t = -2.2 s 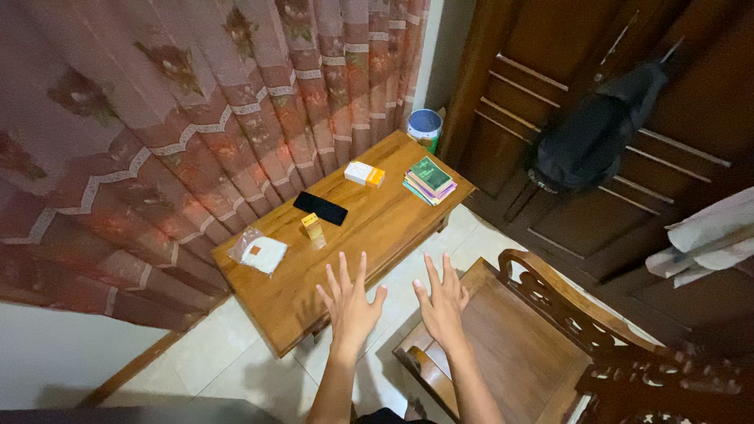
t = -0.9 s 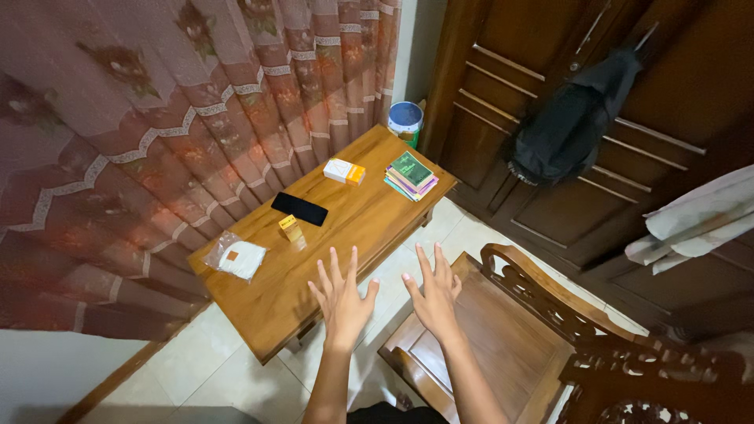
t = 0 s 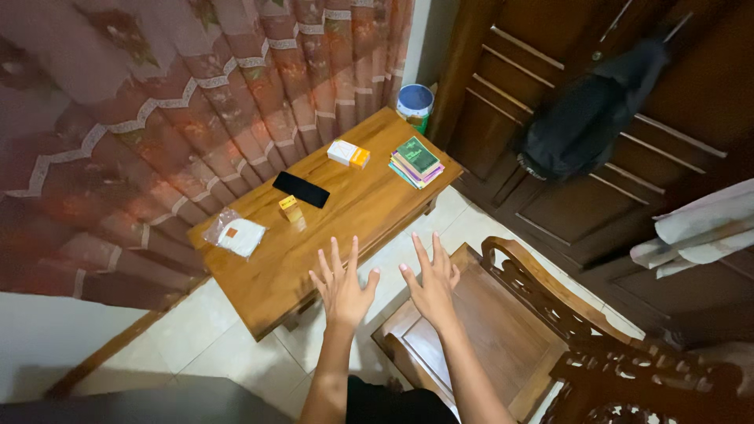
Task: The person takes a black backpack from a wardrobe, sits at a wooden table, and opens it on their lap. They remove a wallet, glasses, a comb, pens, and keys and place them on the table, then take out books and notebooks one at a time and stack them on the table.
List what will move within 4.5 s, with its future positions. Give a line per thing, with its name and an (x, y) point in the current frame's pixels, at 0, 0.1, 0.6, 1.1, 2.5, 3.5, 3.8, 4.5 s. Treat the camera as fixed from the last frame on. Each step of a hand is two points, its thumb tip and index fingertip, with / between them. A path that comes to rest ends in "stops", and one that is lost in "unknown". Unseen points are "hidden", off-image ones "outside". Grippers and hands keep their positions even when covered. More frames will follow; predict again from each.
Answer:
black backpack: (586, 118) (586, 118) (586, 118) (586, 118) (586, 118) (624, 126) (632, 109) (497, 95)
left hand: (378, 273)/(354, 238) (379, 273)/(354, 238) (378, 263)/(356, 231) (364, 201)/(353, 167) (538, 95)/(546, 73) (636, 76)/(639, 69) (645, 49)/(652, 37) (504, 46)/(501, 38)
right hand: (402, 269)/(413, 237) (402, 269)/(414, 236) (401, 258)/(413, 226) (376, 197)/(393, 168) (562, 111)/(595, 96) (691, 85)/(696, 88) (709, 65)/(719, 62) (548, 50)/(554, 47)

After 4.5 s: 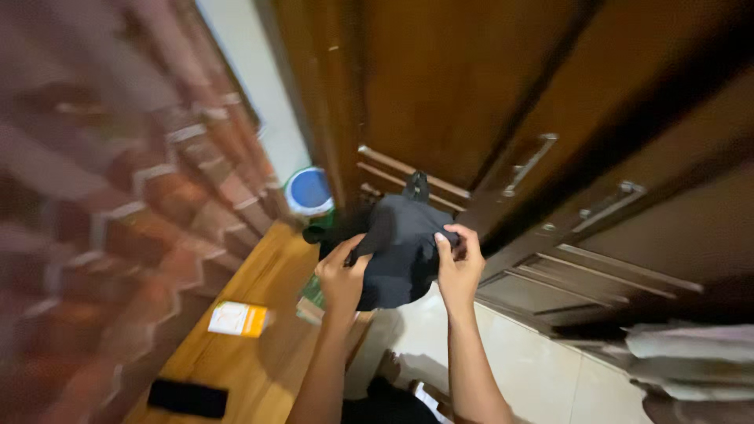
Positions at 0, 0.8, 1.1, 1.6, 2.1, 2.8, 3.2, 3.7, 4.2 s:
black backpack: (398, 250) (211, 359) (211, 389) (246, 384) (242, 364) (247, 366) (256, 366) (254, 387) (253, 380)
left hand: (368, 249)/(361, 237) outside/(72, 407) outside (151, 395)/(151, 389) (173, 391)/(154, 392) outside outside outside outside
right hand: (439, 236)/(447, 230) (159, 360)/(164, 353) (144, 387)/(156, 377) (198, 356)/(205, 345) (223, 349)/(215, 330) (271, 406)/(271, 375) (289, 386)/(285, 382) outside outside

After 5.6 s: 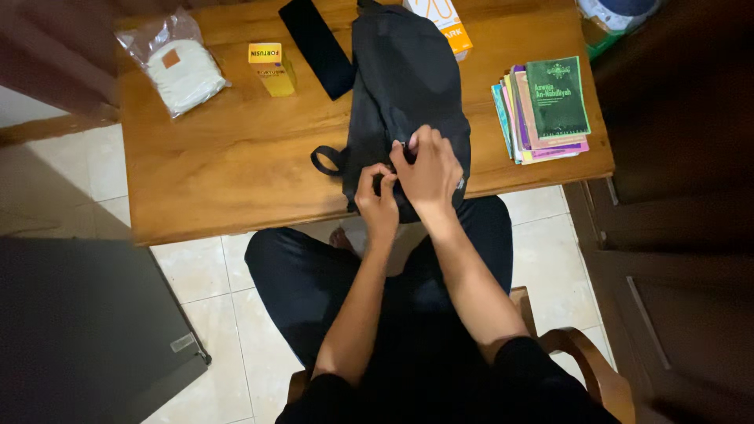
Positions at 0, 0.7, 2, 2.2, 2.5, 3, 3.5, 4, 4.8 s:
black backpack: (408, 106) (415, 105) (408, 115) (410, 115) (400, 118) (389, 124) (412, 101) (400, 136) (415, 144)
left hand: (390, 173)/(387, 172) (375, 159)/(372, 152) (414, 164)/(411, 157) (417, 165)/(414, 161) (384, 161)/(384, 158) (382, 180)/(367, 169) (352, 146)/(350, 148) (360, 167)/(330, 172) (363, 164)/(324, 158)
right hand: (396, 143)/(415, 150) (399, 150)/(401, 150) (426, 156)/(428, 157) (425, 158)/(429, 160) (464, 158)/(470, 161) (439, 118)/(470, 104) (458, 137)/(465, 136) (414, 181)/(425, 184) (389, 169)/(388, 149)

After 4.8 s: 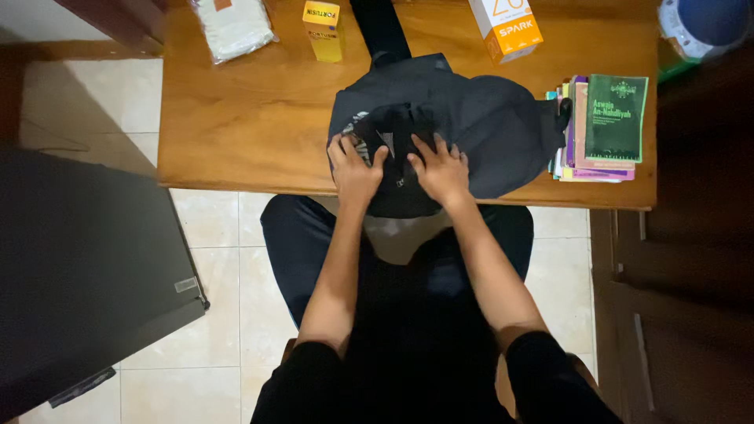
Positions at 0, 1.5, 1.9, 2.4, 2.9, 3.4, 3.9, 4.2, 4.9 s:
black backpack: (442, 135) (425, 137) (425, 137) (425, 137) (425, 137) (423, 141) (438, 141) (438, 146) (432, 144)
roll of clear tape: hidden (379, 117) (296, 93) (258, 43) (269, 61) stops
black wallet: hidden hidden hidden hidden hidden hidden hidden (383, 126) (298, 154)
left hand: (385, 146)/(347, 132) (372, 152)/(360, 125) (274, 101)/(268, 93) (260, 48)/(255, 43) (311, 99)/(314, 98) (348, 125)/(341, 107) (353, 123)/(350, 104) (359, 119)/(358, 100) (289, 159)/(273, 119)
right hand: (410, 156)/(414, 135) (394, 119)/(396, 116) (305, 98)/(315, 84) (313, 117)/(307, 107) (356, 118)/(352, 110) (371, 169)/(370, 154) (360, 129)/(377, 128) (387, 127)/(402, 122) (317, 186)/(327, 131)

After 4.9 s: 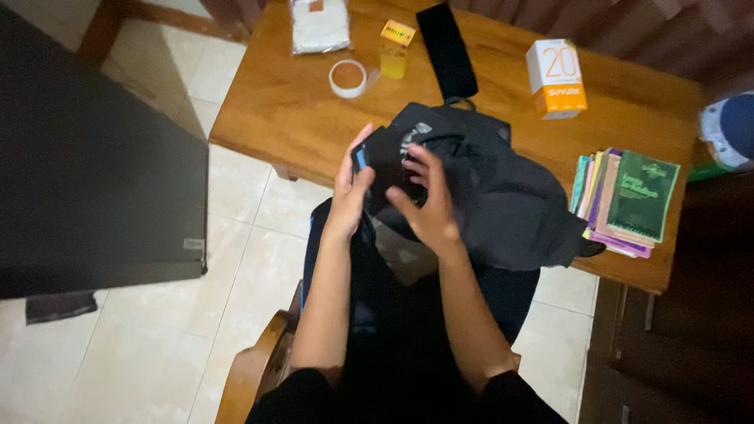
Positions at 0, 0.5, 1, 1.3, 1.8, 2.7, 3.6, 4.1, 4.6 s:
black wallet: (379, 163) (370, 193) (376, 190) (385, 192) (396, 172) (309, 55) (306, 72) stops
left hand: (375, 164)/(369, 127) (345, 182)/(359, 158) (394, 204)/(387, 174) (369, 182)/(365, 161) (420, 186)/(398, 145) (287, 89)/(276, 76) (328, 107)/(303, 100) (438, 187)/(438, 164) (415, 187)/(425, 166)
right hand: (388, 195)/(413, 149) (357, 230)/(386, 167) (435, 190)/(435, 177) (409, 200)/(431, 173) (407, 179)/(402, 160) (330, 47)/(333, 39) (392, 87)/(392, 78) (459, 173)/(462, 162) (430, 177)/(444, 165)

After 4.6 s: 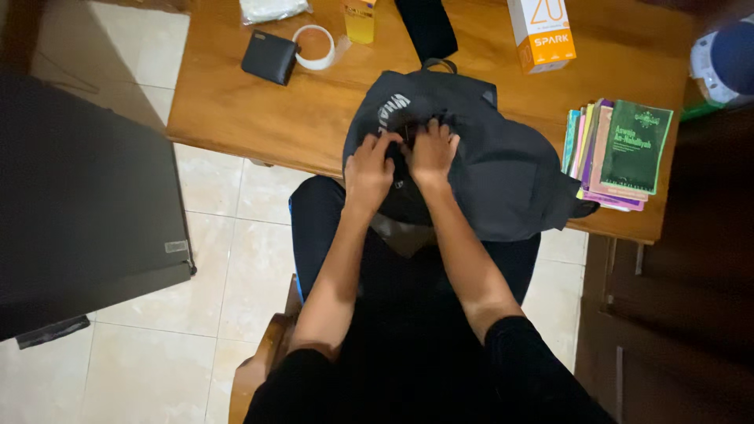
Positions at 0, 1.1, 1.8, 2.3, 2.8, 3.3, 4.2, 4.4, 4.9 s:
black backpack: (459, 155) (440, 131) (440, 131) (440, 126) (448, 147) stops
thin-framed glasses: hidden (263, 82) (246, 58) (231, 63) stops
pen: hidden hidden hidden hidden hidden hidden (344, 109) (291, 110) (217, 77)
left hand: (389, 161)/(397, 138) (275, 98)/(263, 88) (242, 62)/(237, 59) (352, 115)/(345, 99) (368, 126)/(366, 109) (356, 119)/(355, 103) (324, 116)/(306, 93) (266, 121)/(264, 113) (221, 86)/(225, 95)
right hand: (406, 147)/(419, 133) (282, 107)/(286, 103) (294, 94)/(291, 83) (376, 115)/(370, 107) (399, 156)/(396, 136) (381, 133)/(381, 118) (371, 117)/(374, 110) (308, 104)/(314, 97) (291, 97)/(289, 78)

